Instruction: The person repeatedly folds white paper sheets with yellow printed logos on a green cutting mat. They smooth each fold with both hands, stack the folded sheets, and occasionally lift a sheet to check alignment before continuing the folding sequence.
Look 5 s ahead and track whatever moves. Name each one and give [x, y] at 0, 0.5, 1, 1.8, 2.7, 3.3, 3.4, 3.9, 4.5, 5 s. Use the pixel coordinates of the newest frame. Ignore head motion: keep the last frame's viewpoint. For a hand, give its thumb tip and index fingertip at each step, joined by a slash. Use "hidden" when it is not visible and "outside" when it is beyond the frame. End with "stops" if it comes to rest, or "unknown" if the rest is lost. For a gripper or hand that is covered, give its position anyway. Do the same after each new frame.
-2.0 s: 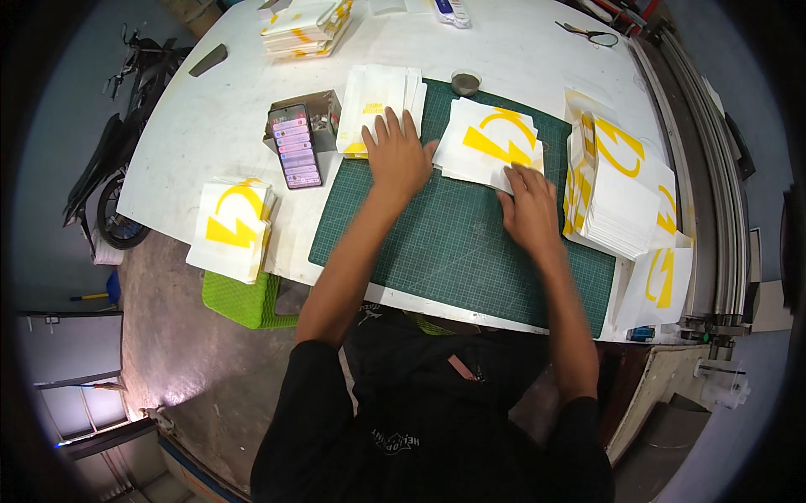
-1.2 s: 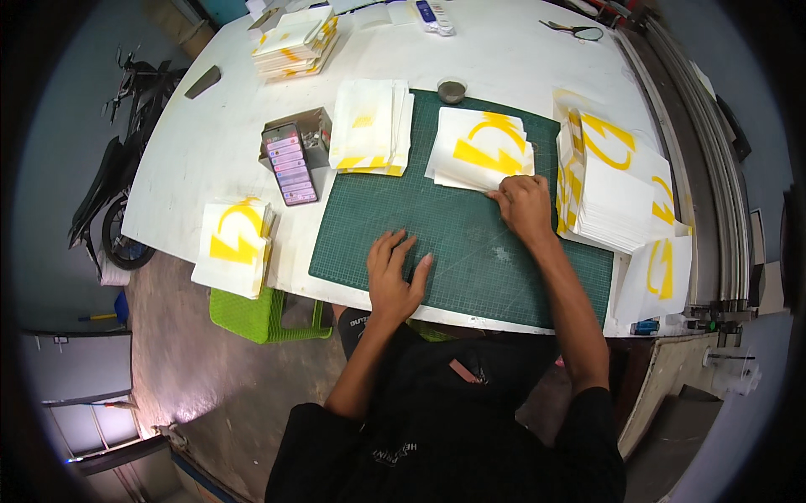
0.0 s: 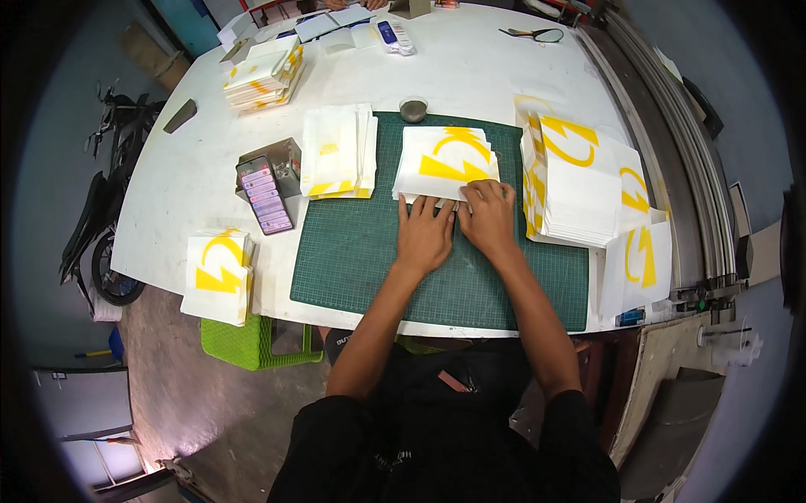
white paper sheet with yellow logo: [447, 165] [472, 97] [457, 219] [433, 275] [431, 325] [427, 309] [431, 307] [428, 334] [441, 326] [463, 342]
left hand: [452, 219]/[450, 197] [456, 219]/[451, 195] [419, 236]/[430, 217] [415, 273]/[411, 265] [415, 339]/[419, 314] [417, 315]/[414, 300] [420, 304]/[415, 294] [421, 323]/[416, 315] [424, 327]/[441, 304] [437, 349]/[461, 324]
right hand: [463, 202]/[464, 190] [512, 108]/[512, 110] [492, 252]/[492, 252] [481, 285]/[483, 273] [443, 315]/[454, 295] [454, 307]/[463, 294] [459, 315]/[467, 285] [452, 347]/[452, 301] [465, 325]/[474, 314] [461, 390]/[453, 353]

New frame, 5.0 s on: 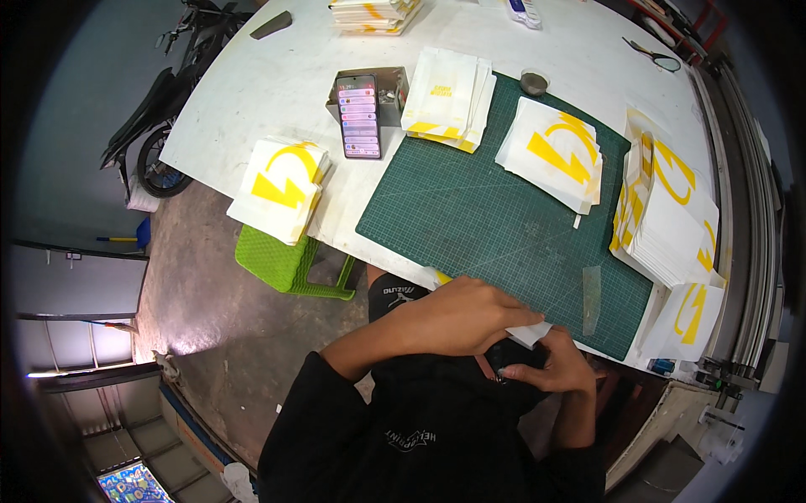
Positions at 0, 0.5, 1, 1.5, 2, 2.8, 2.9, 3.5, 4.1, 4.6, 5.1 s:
white paper sheet with yellow logo: [526, 332] [522, 335] [526, 271] [527, 274] [526, 283] [525, 280] [526, 278] [512, 297] [522, 311] [510, 304] [526, 279]
left hand: [502, 331]/[534, 313] [499, 332]/[526, 315] [459, 239]/[462, 221] [486, 268]/[483, 225] [491, 284]/[498, 255] [474, 275]/[474, 262] [474, 273]/[472, 263] [478, 282]/[472, 270] [501, 297]/[508, 291] [467, 279]/[471, 276] [479, 262]/[487, 258]
right hand: [503, 380]/[508, 339] [502, 376]/[503, 349] [561, 309]/[548, 304] [567, 284]/[568, 264] [557, 297]/[563, 284] [557, 299]/[565, 289] [556, 299]/[566, 289] [554, 307]/[561, 303] [548, 311]/[551, 309] [553, 317]/[549, 308] [563, 285]/[562, 271]

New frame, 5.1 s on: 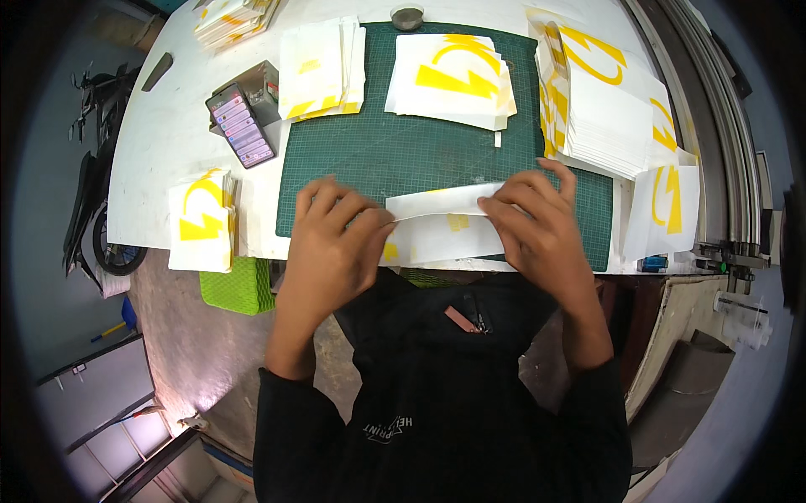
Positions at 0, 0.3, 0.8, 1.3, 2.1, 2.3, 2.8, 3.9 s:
white paper sheet with yellow logo: [443, 224] [459, 187] [458, 200] [457, 191] [458, 192] [456, 190] [434, 191] [438, 185]
left hand: [383, 224]/[387, 218] [406, 242]/[420, 220] [436, 277]/[431, 239] [450, 233]/[444, 226] [467, 231]/[459, 190] [470, 230]/[464, 189] [443, 224]/[446, 182] [439, 232]/[442, 176]
right hand: [494, 215]/[485, 200] [488, 239]/[480, 229] [458, 274]/[470, 242] [482, 242]/[487, 230] [472, 247]/[483, 210] [480, 252]/[487, 213] [496, 215]/[514, 187] [427, 270]/[435, 225]

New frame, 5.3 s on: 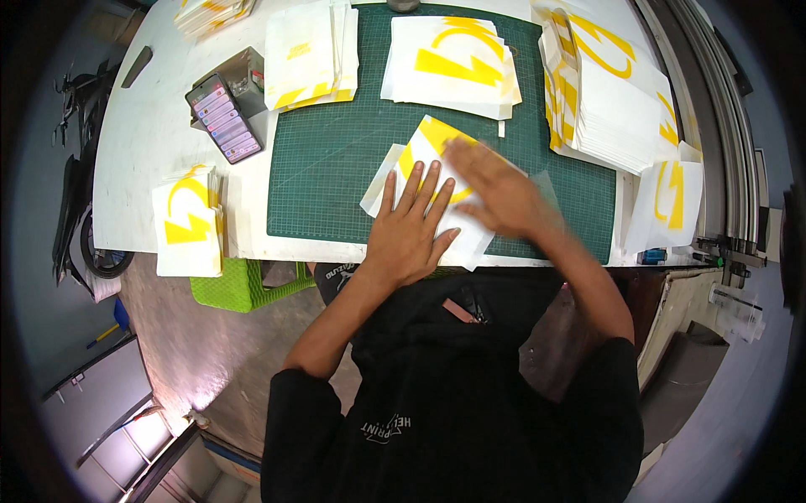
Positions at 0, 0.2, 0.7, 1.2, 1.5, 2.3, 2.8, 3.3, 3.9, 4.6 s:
white paper sheet with yellow logo: [446, 190] [447, 189] [449, 191] [447, 193] [452, 191] [454, 181] [460, 181] [456, 172] [452, 173] [450, 178]
left hand: [452, 231]/[448, 182] [455, 230]/[449, 181] [447, 223]/[448, 182] [449, 202]/[440, 126] [451, 198]/[439, 122] [389, 197]/[373, 177] [404, 199]/[392, 173] [401, 209]/[415, 193] [421, 220]/[439, 201] [430, 241]/[432, 208]
right hand: [455, 210]/[449, 151] [475, 180]/[483, 130] [481, 187]/[481, 155] [475, 187]/[479, 154] [505, 201]/[517, 167] [496, 227]/[502, 227] [511, 216]/[524, 188] [504, 215]/[500, 201] [485, 223]/[479, 201] [473, 242]/[477, 207]

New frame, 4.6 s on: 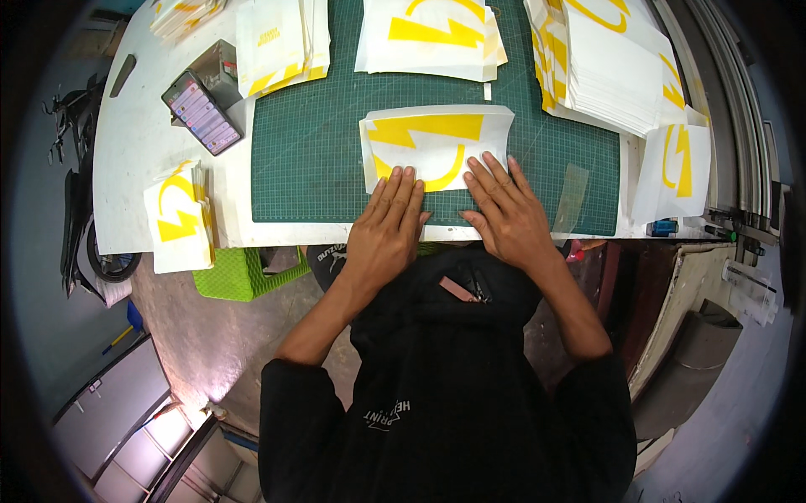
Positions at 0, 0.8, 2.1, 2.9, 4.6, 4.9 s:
left hand: [420, 216]/[419, 181] [422, 214]/[418, 180] [471, 236]/[438, 175] [471, 233]/[447, 173] [464, 236]/[449, 188] [469, 231]/[451, 182]
right hand: [465, 215]/[468, 177] [464, 215]/[469, 176] [469, 214]/[470, 176] [491, 215]/[496, 174] [430, 158]/[439, 109] [436, 139]/[436, 118]

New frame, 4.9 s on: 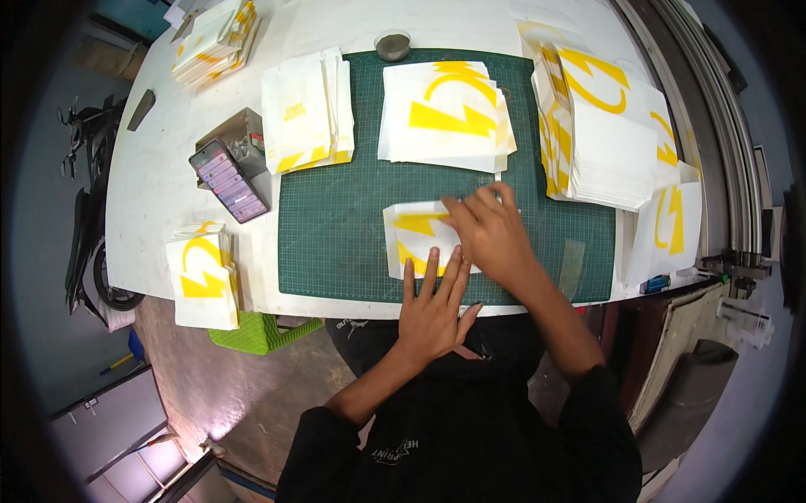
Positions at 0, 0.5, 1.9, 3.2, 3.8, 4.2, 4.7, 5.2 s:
white paper sheet with yellow logo: [441, 235] [445, 236] hidden [452, 229] stops
small clear plastic ruler: [570, 270] [570, 270] hidden [454, 260] [543, 249] [415, 209] [527, 203] [552, 256]
right hand: [451, 224]/[451, 206] [443, 271]/[452, 226] [528, 269]/[545, 234] [462, 264]/[470, 264] [536, 242]/[543, 240] [420, 215]/[432, 201] [528, 209]/[543, 191] [527, 281]/[548, 265]

